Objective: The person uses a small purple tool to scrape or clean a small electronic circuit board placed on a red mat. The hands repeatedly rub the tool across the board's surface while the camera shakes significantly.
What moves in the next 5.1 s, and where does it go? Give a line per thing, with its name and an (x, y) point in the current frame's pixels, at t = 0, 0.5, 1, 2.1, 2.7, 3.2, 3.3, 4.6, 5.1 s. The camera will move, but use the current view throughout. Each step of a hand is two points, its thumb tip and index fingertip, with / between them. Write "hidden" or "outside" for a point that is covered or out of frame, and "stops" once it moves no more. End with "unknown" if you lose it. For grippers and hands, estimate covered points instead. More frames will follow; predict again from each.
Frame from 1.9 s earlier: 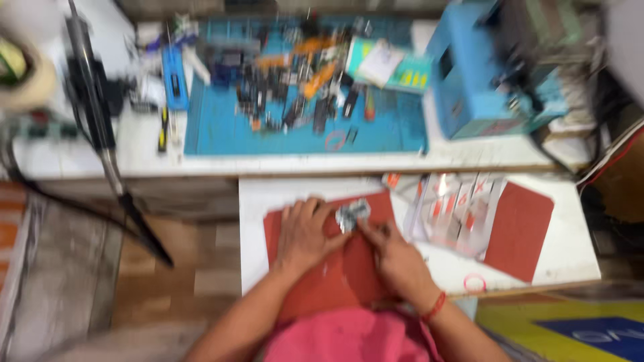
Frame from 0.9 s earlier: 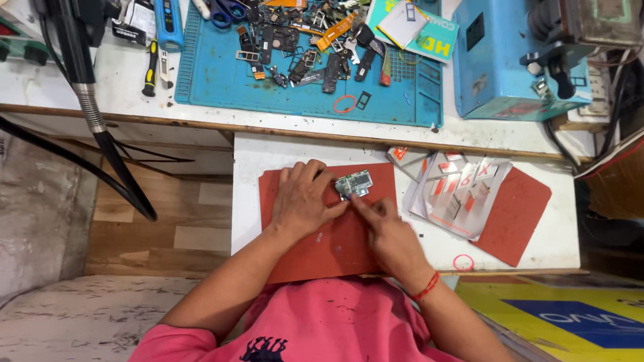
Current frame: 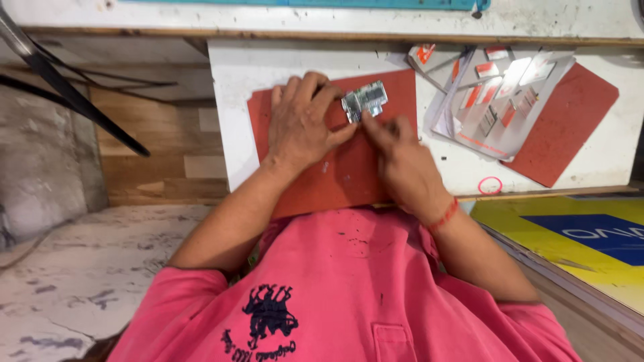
small purple toothbrush: (359, 111) (361, 125) (358, 120) (371, 92) (355, 115) (377, 92) (354, 110) (358, 113) (303, 311)
right hand: (387, 148)/(366, 116) (397, 162)/(370, 130) (393, 152)/(365, 119) (396, 141)/(375, 107) (394, 142)/(370, 111) (398, 129)/(379, 95) (390, 143)/(366, 110) (385, 135)/(371, 107) (354, 302)/(309, 275)

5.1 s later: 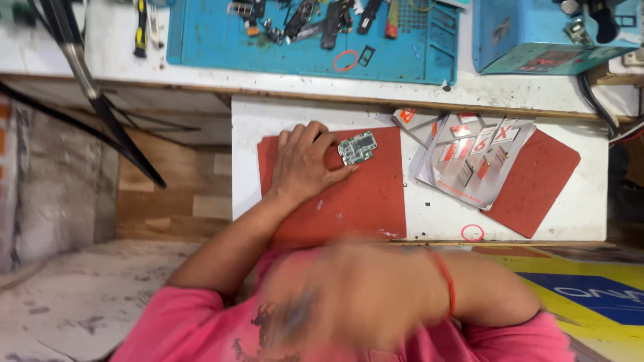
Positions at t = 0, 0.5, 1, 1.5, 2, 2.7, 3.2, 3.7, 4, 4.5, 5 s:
small purple toothbrush: (295, 317) (360, 167) (357, 164) (359, 161) (356, 165) (369, 156) (369, 149) (370, 158) (358, 160) (358, 160) (355, 166)
right hand: (339, 312)/(302, 286) (390, 203)/(368, 169) (384, 195)/(361, 165) (387, 194)/(364, 166) (387, 202)/(362, 169) (389, 191)/(373, 158) (389, 183)/(377, 153) (394, 195)/(377, 164) (384, 194)/(366, 165) (387, 189)/(365, 161) (386, 199)/(364, 170)

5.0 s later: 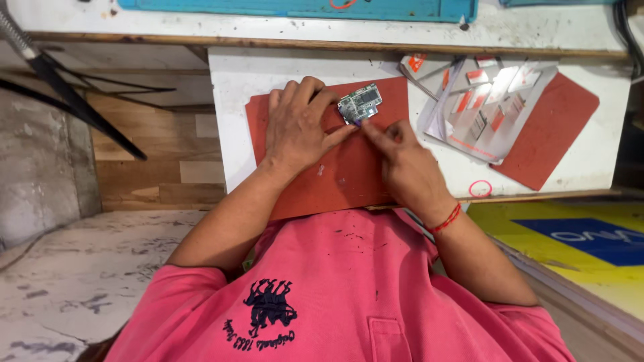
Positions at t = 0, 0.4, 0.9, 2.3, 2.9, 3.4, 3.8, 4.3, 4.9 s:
small purple toothbrush: (355, 121) (367, 115) (377, 108) (381, 98) (371, 99) (369, 110) (385, 104) (378, 105) (374, 117)
left hand: (352, 129)/(334, 99) (354, 133)/(335, 100) (360, 130)/(342, 98) (362, 137)/(342, 107) (381, 141)/(358, 117) (514, 322)/(529, 265) (439, 249)/(444, 202) (429, 200)/(428, 156) (363, 138)/(348, 106)
right hand: (391, 155)/(366, 124) (395, 148)/(372, 117) (396, 150)/(373, 113) (401, 132)/(389, 98) (394, 133)/(377, 101) (399, 150)/(381, 117) (412, 141)/(395, 109) (395, 146)/(386, 112) (402, 151)/(380, 118)

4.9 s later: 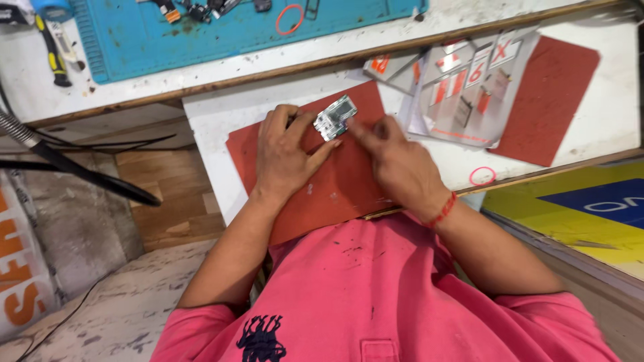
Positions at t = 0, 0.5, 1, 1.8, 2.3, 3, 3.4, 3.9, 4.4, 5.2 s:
small purple toothbrush: (343, 122) (348, 107) (352, 109) (339, 139) (341, 128) (337, 130) (347, 106) (345, 104) (340, 111) (334, 131)
left hand: (337, 145)/(314, 117) (335, 145)/(313, 121) (336, 144)/(311, 119) (333, 148)/(304, 106) (330, 143)/(312, 115) (331, 144)/(310, 115) (333, 145)/(308, 119) (330, 144)/(308, 120) (331, 143)/(309, 112) (332, 142)/(310, 114)
right hand: (379, 150)/(350, 121) (383, 137)/(357, 107) (386, 139)/(362, 110) (382, 170)/(348, 138) (373, 165)/(347, 132) (371, 158)/(344, 131) (375, 135)/(355, 104) (381, 137)/(353, 103) (373, 142)/(347, 113) (378, 158)/(342, 131)

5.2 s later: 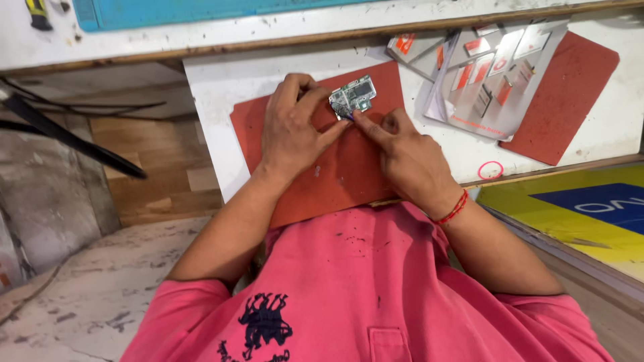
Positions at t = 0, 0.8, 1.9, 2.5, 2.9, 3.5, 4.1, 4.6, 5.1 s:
small purple toothbrush: (348, 114) (369, 91) (367, 97) (347, 110) (359, 98) (359, 108) (364, 83) (362, 91) (351, 110)
right hand: (390, 146)/(357, 114) (397, 121)/(380, 91) (394, 126)/(373, 92) (386, 148)/(354, 117) (384, 126)/(364, 98) (388, 147)/(365, 115) (400, 113)/(375, 82) (398, 120)/(369, 94) (389, 143)/(358, 108)

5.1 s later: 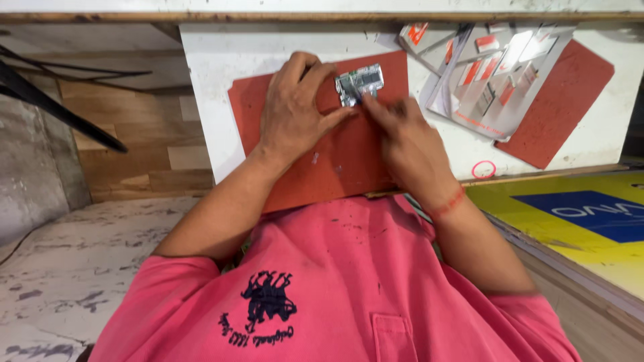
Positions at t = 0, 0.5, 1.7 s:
small purple toothbrush: (356, 95) (353, 96) (406, 85)
right hand: (391, 132)/(364, 93) (387, 137)/(361, 103) (423, 114)/(419, 89)

